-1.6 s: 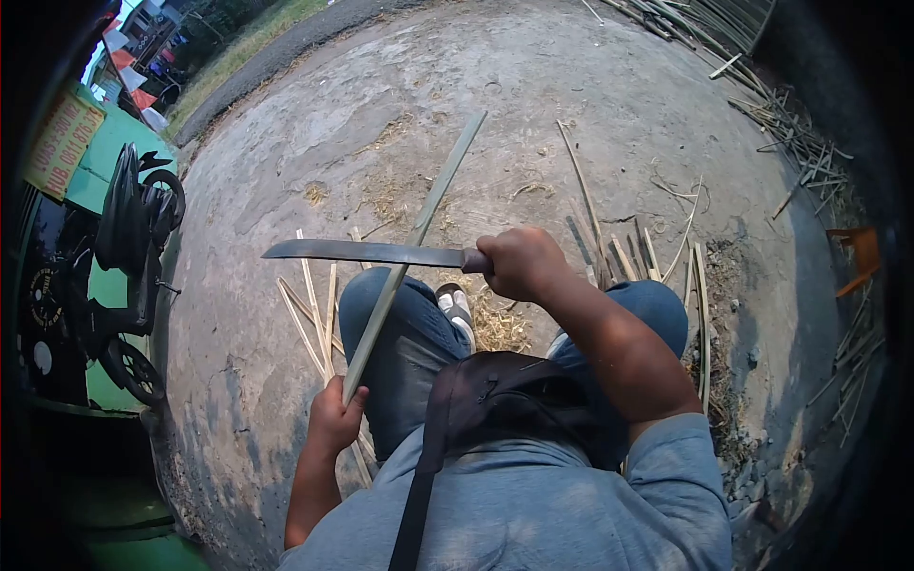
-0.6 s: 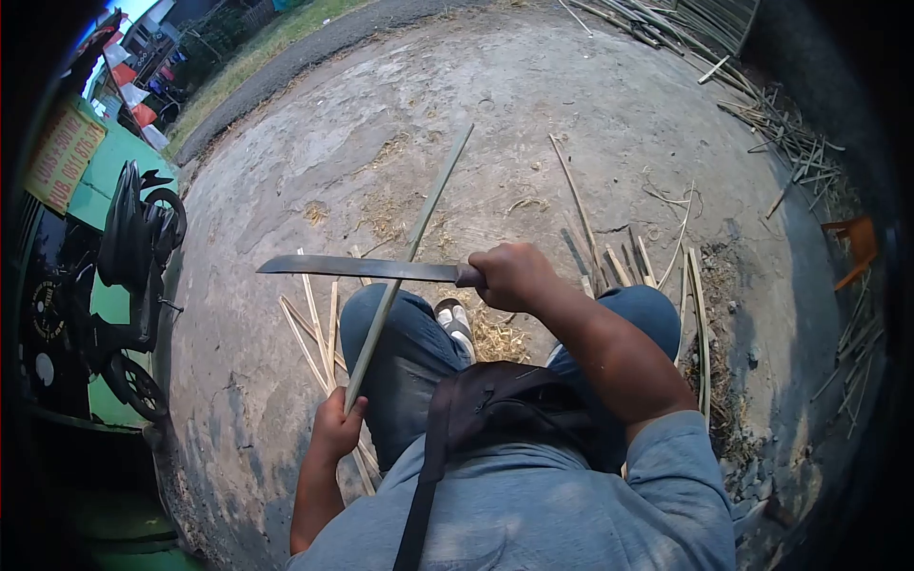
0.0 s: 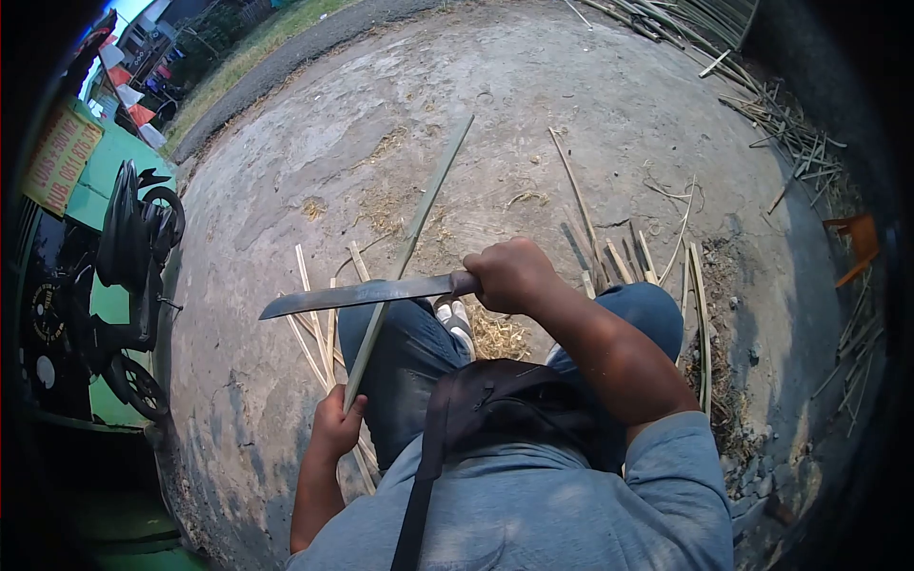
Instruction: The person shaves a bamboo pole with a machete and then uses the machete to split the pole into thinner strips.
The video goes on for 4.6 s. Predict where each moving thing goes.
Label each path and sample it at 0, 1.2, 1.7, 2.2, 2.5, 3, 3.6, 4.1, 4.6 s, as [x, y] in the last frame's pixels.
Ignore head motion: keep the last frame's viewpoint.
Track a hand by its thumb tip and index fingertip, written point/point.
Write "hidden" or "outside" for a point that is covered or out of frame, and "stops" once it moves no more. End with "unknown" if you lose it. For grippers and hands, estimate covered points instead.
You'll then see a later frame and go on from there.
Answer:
machete with wooden handle: [388, 290] [399, 217] [399, 245] [396, 291] [419, 209] [413, 201] [417, 197] [410, 193] [410, 191]
left hand: [367, 395]/[354, 403] [350, 393]/[353, 401] stops
right hand: [481, 282]/[483, 276] [497, 243]/[497, 240] [497, 254]/[498, 251] [488, 281]/[486, 273] [510, 230]/[506, 226] [505, 234]/[504, 232] [507, 234]/[503, 231] [500, 225]/[496, 223] [503, 220]/[500, 219]

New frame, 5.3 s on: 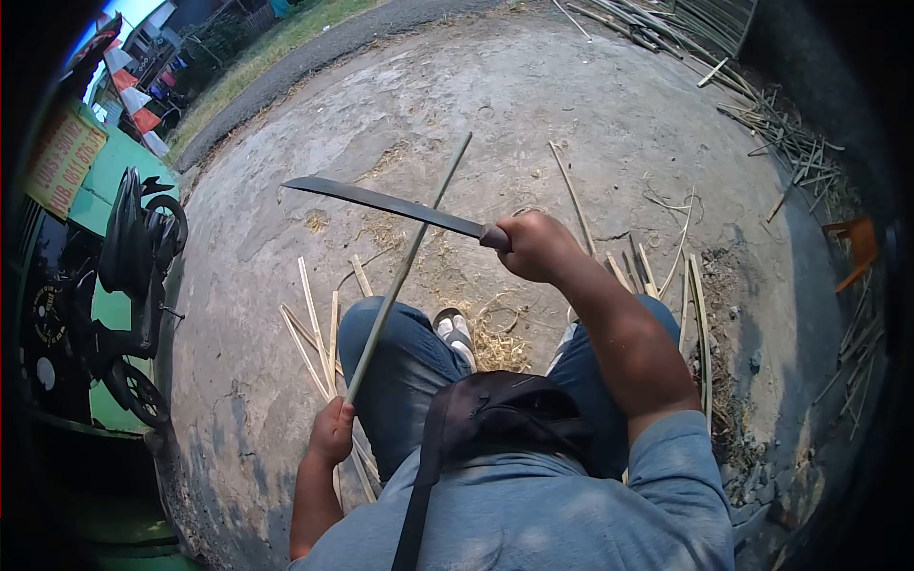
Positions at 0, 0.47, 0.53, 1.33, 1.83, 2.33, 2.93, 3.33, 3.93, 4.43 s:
machete with wooden handle: [410, 210] [425, 195] [424, 199] [398, 285] [398, 261] [417, 200] [440, 174] [413, 220] [500, 99] [515, 99]
long green bamboo strip: [406, 266] [405, 270] [404, 268] [412, 268] [410, 270] [407, 272] [407, 274] [403, 265] [330, 269] [241, 248]
left hand: [351, 404]/[350, 416] [353, 404]/[349, 414] [352, 404]/[348, 416] [362, 406]/[353, 412] [361, 405]/[354, 411] [359, 406]/[352, 411] [359, 406]/[353, 410] [359, 407]/[355, 409] [311, 413]/[307, 416] [253, 414]/[249, 403]
right hand: [504, 250]/[501, 247] [512, 237]/[506, 234] [510, 241]/[505, 238] [494, 279]/[491, 274] [496, 271]/[494, 266] [503, 239]/[503, 237] [510, 229]/[522, 219] [505, 242]/[514, 219] [555, 166]/[573, 171] [546, 172]/[559, 183]

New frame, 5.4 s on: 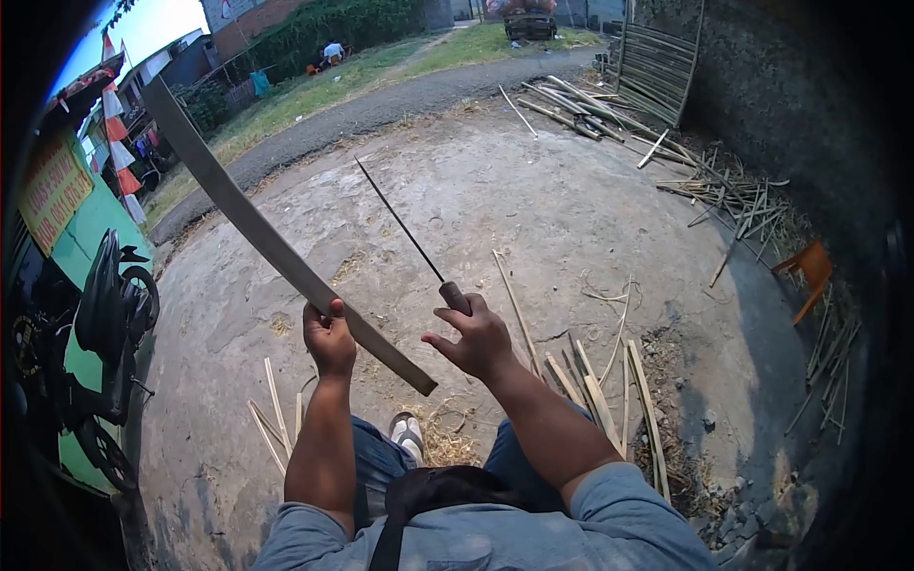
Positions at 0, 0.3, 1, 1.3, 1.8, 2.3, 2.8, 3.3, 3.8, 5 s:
machete with wooden handle: [417, 244] [409, 258] [382, 299] [383, 315] [353, 348] [406, 286] [335, 390] [350, 380] [357, 349] [329, 380]
long green bamboo strip: [271, 246] [284, 254] [277, 284] [285, 326] [300, 395] [327, 427] [355, 390] [357, 391] [356, 379] [352, 380]
left hand: [336, 297]/[332, 298] [368, 313]/[363, 312] [366, 367]/[310, 343] [240, 380]/[177, 343] [192, 392]/[187, 361] [256, 483]/[242, 473] [320, 509]/[317, 520] [324, 510]/[319, 522] [329, 501]/[323, 511] [327, 502]/[323, 512]
right hand: [425, 342]/[440, 312] [410, 364]/[432, 318] [422, 384]/[436, 368] [435, 390]/[441, 373] [421, 405]/[424, 384] [451, 341]/[441, 326] [400, 393]/[381, 381] [425, 395]/[424, 381] [432, 372]/[438, 365] [404, 390]/[413, 389]

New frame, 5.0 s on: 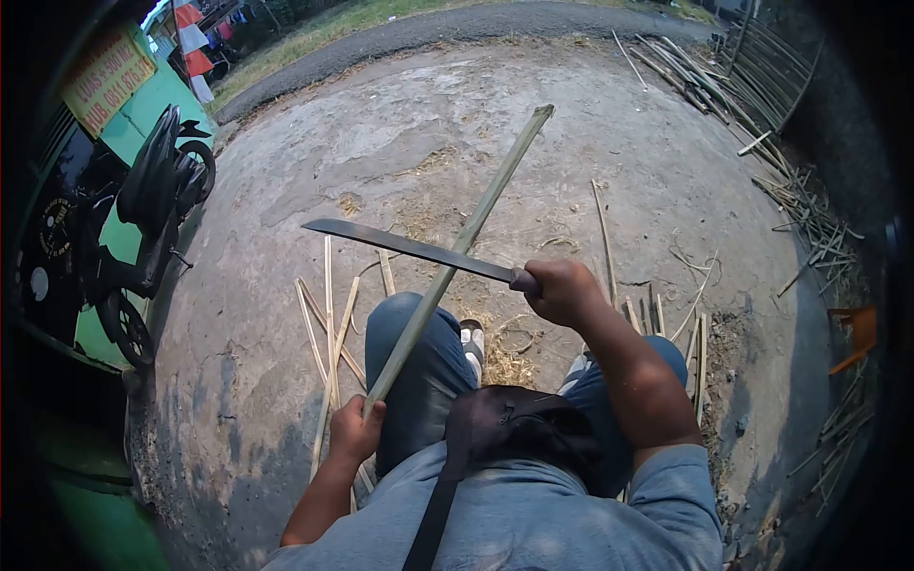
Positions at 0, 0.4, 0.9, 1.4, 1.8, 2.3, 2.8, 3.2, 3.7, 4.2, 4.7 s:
machete with wooden handle: [431, 253] [437, 256] [430, 263] [440, 250] [433, 290] [424, 307] [427, 286] [433, 246] [439, 234] [445, 226] [449, 226]
long green bamboo strip: [453, 261] [455, 268] [457, 270] [463, 262] [465, 263] [466, 263] [460, 263] [459, 252] [454, 246] stops
right hand: [520, 283]/[530, 284] [530, 279]/[535, 278] [526, 282]/[531, 282] [526, 276]/[533, 276] [523, 293]/[529, 289] [514, 302]/[520, 299] [520, 291]/[527, 291] [524, 277]/[535, 275] [529, 269]/[538, 270] [535, 258]/[545, 261] [539, 255]/[551, 256]

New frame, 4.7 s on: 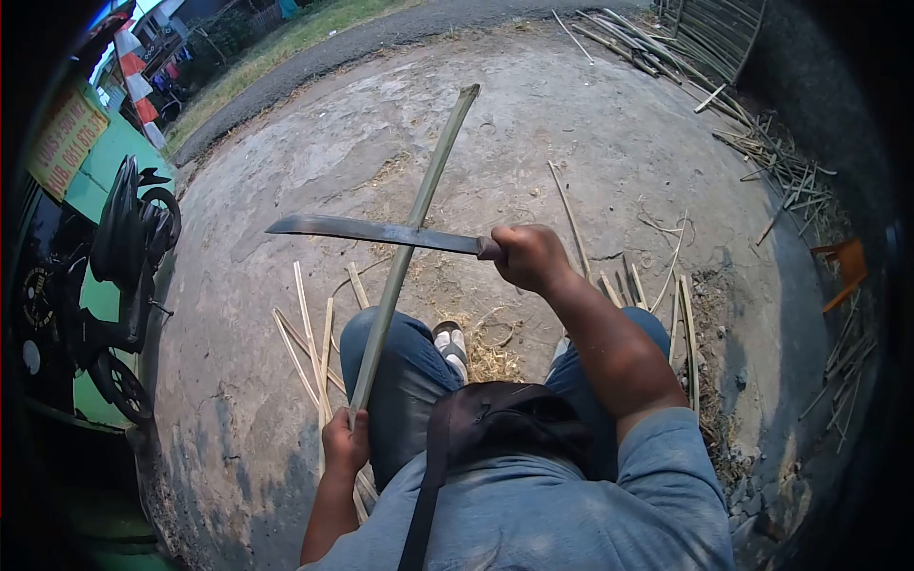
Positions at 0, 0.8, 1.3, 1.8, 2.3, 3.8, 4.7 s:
machete with wooden handle: [398, 236] [397, 260] [408, 235] [428, 198] [435, 178] [391, 307] [404, 215]
long green bamboo strip: [404, 253] [413, 250] [427, 263] [423, 260] [417, 254] [421, 258] [410, 259]
left hand: [365, 410]/[355, 427] [369, 421]/[358, 432] [362, 422]/[358, 442] [362, 423]/[360, 441] [358, 423]/[361, 441] [377, 425]/[359, 438] [374, 424]/[357, 437]
right hand: [493, 248]/[505, 247] [495, 263]/[503, 261] [503, 255]/[507, 253] [512, 233]/[518, 239] [520, 228]/[523, 228] [489, 290]/[496, 283] [496, 245]/[505, 245]

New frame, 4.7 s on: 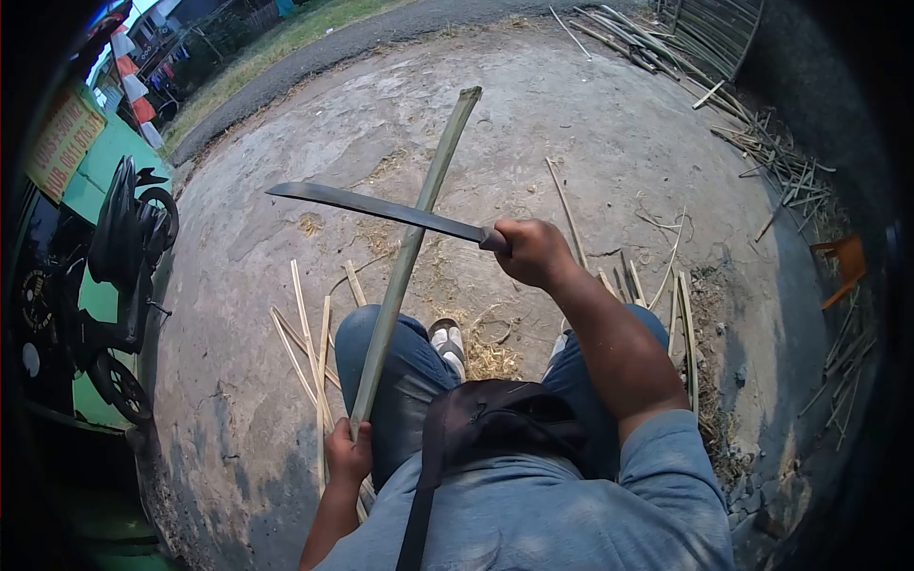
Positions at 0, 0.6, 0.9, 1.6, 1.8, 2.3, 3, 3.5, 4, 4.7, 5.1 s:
machete with wooden handle: [398, 213] [405, 206] [393, 276] [391, 252] [413, 188] [404, 208] [423, 172] [400, 227] [400, 279] [394, 306] [452, 149]
long green bamboo strip: [406, 257] [410, 255] [416, 255] [415, 255] [410, 254] [412, 253] [418, 253] stops
right hand: [492, 242]/[500, 242] [504, 238]/[513, 239] [493, 262]/[500, 257] [492, 252]/[502, 250] [498, 226]/[509, 234] [501, 231]/[516, 231] [511, 220]/[519, 222] [503, 237]/[510, 239] [497, 263]/[501, 262] [487, 282]/[494, 277] [526, 219]/[529, 219]

